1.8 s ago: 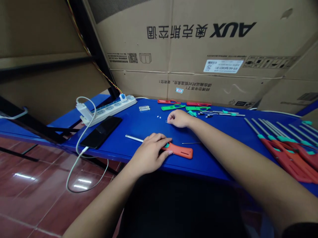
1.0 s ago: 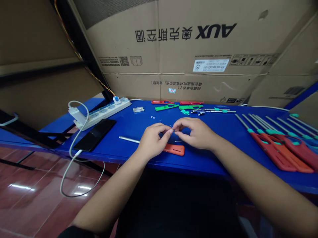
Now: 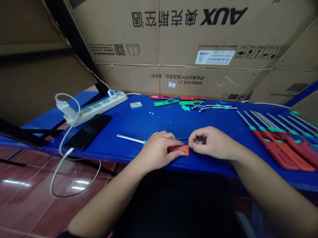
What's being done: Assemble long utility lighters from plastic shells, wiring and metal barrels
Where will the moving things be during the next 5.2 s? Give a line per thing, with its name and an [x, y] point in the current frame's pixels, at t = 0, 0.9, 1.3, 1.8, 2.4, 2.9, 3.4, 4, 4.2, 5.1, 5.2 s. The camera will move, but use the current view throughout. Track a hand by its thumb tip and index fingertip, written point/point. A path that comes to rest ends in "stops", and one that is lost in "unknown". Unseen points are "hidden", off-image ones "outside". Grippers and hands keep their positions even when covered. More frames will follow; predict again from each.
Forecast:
orange utility lighter: [156, 145] [155, 147] [154, 146] [155, 146] [158, 138] [158, 139] [157, 141] stops
small screwdriver with red and clear handle: [189, 138] [189, 138] [195, 137] [205, 134] [211, 114] [199, 130] [198, 135] [192, 131] [195, 136] [192, 132] [190, 132]
right hand: [189, 146]/[188, 148] [190, 150]/[191, 151] [196, 135]/[195, 133] [210, 138]/[209, 135] [213, 101]/[206, 109] [198, 126]/[196, 128] [197, 133]/[195, 133] [189, 118]/[204, 127] [187, 127]/[209, 130] [196, 138]/[172, 128] [197, 137]/[177, 130]

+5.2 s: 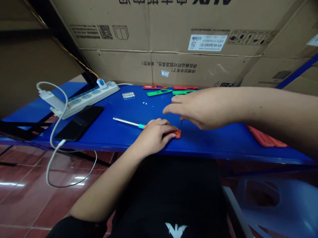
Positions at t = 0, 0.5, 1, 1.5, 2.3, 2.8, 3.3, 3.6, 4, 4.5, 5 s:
orange utility lighter: [149, 128] [149, 128] [148, 128] [149, 128] [148, 128] [149, 127] [149, 127] [150, 127] [153, 127] [179, 130] [210, 133]
small screwdriver with red and clear handle: [182, 118] [183, 119] [183, 119] [184, 118] [182, 119] [184, 119] [183, 119] [187, 100] [179, 114] [182, 115] [182, 115]
left hand: [176, 135]/[180, 132] [176, 134]/[181, 132] [176, 134]/[181, 132] [177, 135]/[180, 132] [177, 135]/[181, 132] [176, 135]/[181, 132] [176, 135]/[181, 132] [176, 136]/[179, 130] [150, 113]/[152, 108] [196, 180]/[197, 178] [192, 158]/[179, 168]
right hand: [188, 122]/[170, 117] [190, 122]/[184, 120] [180, 122]/[190, 114] [183, 123]/[190, 115] [188, 121]/[183, 119] [188, 125]/[184, 119] [168, 104]/[186, 110] [186, 105]/[191, 101] [177, 117]/[177, 112] unknown

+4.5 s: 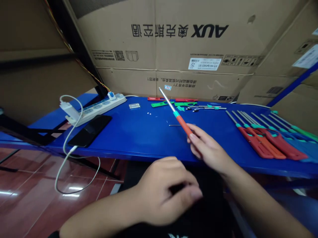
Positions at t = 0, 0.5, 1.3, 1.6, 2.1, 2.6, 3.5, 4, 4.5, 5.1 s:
orange utility lighter: [181, 139] [209, 143] [206, 144] [206, 145] [274, 126] [242, 132] stops
left hand: [196, 184]/[198, 184] [193, 165]/[182, 176] [175, 148]/[162, 158] [176, 149]/[163, 158] [176, 150]/[163, 158] [177, 151]/[165, 159] [177, 152]/[167, 161] [167, 137]/[158, 149] [170, 83]/[164, 94] [153, 101]/[152, 101]

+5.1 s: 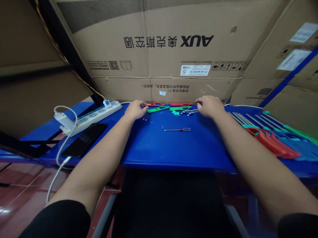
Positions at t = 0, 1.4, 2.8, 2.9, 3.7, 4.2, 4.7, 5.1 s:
small screwdriver with red and clear handle: [179, 130] [180, 130] [196, 126] [197, 126] [199, 130] stops
green plastic lighter shell half: [157, 109] [157, 109] [157, 109] [157, 109] [157, 109] [176, 146] [177, 148] [177, 149]
metal barrel with wires and teal collar: [198, 111] [198, 111] [198, 111] [198, 111] [204, 115] [206, 117] [196, 109] [189, 130]
left hand: [148, 107]/[147, 107] [164, 123]/[164, 122] [152, 123]/[152, 122] [152, 122]/[152, 121] [161, 123]/[159, 123] [171, 158]/[171, 144] [167, 119]/[166, 119] [160, 144]/[158, 141]
right hand: [199, 104]/[196, 104] [180, 132]/[181, 131] [198, 126]/[196, 123] [201, 124]/[200, 122] unknown

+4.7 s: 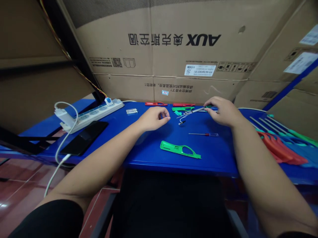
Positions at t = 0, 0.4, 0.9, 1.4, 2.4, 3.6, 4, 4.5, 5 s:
metal barrel with wires and teal collar: [202, 110] [206, 134] [213, 152] [218, 152] [205, 147] [196, 143] [197, 143] [200, 149] [214, 147]
left hand: [169, 119]/[169, 119] [162, 145]/[161, 142] [181, 159]/[182, 147] [184, 167]/[176, 161] [179, 148]/[179, 145] [178, 146]/[180, 145] [180, 142]/[179, 140] [177, 137]/[175, 140] [183, 137]/[180, 137]
right hand: [205, 110]/[203, 108] [217, 136]/[213, 131] [221, 156]/[216, 149] [225, 156]/[220, 148] [213, 150]/[208, 149] [183, 141]/[181, 142] [185, 141]/[179, 139] [207, 150]/[200, 145] [219, 150]/[213, 146]

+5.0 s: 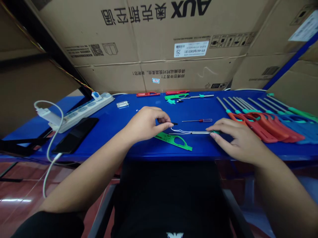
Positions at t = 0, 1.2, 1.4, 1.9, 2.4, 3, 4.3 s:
metal barrel with wires and teal collar: [201, 133] [197, 141] [197, 142] [197, 144] [195, 147] [194, 143] [196, 145]
left hand: [173, 125]/[170, 125] [188, 143]/[189, 138] [187, 142]/[189, 141] [186, 145]/[188, 144] [184, 146]/[185, 149] [186, 142]/[188, 142] [168, 144]/[168, 144]
right hand: [212, 135]/[205, 132] [205, 145]/[198, 141] [206, 146]/[198, 142] [206, 150]/[198, 144] [204, 149]/[192, 149] [203, 146]/[193, 143] [199, 146]/[195, 145]

